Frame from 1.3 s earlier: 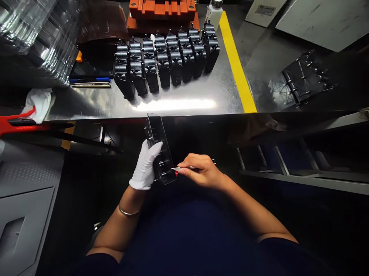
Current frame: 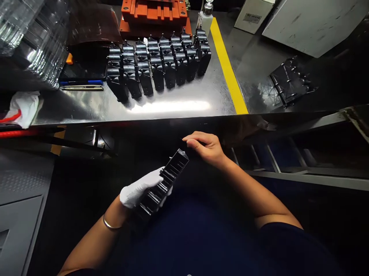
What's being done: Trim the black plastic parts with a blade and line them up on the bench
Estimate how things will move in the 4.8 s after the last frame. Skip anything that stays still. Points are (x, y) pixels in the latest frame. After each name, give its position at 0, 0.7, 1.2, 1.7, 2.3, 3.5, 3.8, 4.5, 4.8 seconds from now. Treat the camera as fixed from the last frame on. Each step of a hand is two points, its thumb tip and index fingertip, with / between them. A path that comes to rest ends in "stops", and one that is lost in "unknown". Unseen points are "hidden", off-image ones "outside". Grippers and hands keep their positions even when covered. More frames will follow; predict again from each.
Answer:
black plastic part: (163, 184) (165, 180) (169, 158) (168, 165) (173, 169) (171, 177) (169, 181) (169, 176) (170, 176)
slim trimming knife: (205, 149) (202, 154) (195, 157) (209, 157) (209, 160) (202, 162) stops
left hand: (164, 176)/(175, 178) (173, 174)/(173, 166) (175, 168)/(158, 149) (173, 177)/(159, 156) (177, 183)/(164, 158) (165, 182)/(166, 167) (168, 182)/(169, 171) (169, 174)/(172, 166) (170, 174)/(173, 166)
right hand: (187, 144)/(184, 147) (183, 152)/(184, 160) (184, 158)/(186, 163) (183, 171)/(196, 166) (185, 180)/(202, 173) (193, 178)/(209, 181) (187, 200)/(194, 176) (182, 187)/(196, 171) (183, 186)/(196, 172)

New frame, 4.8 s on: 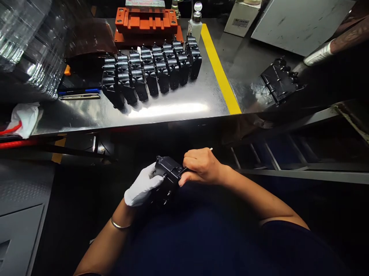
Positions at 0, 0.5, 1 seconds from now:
black plastic part: (167, 178) (169, 178) (148, 157)
left hand: (166, 175)/(169, 168) (167, 181)/(168, 167) (151, 159)/(153, 153)
right hand: (178, 187)/(191, 172) (179, 183)/(185, 174) (170, 160)/(169, 160)

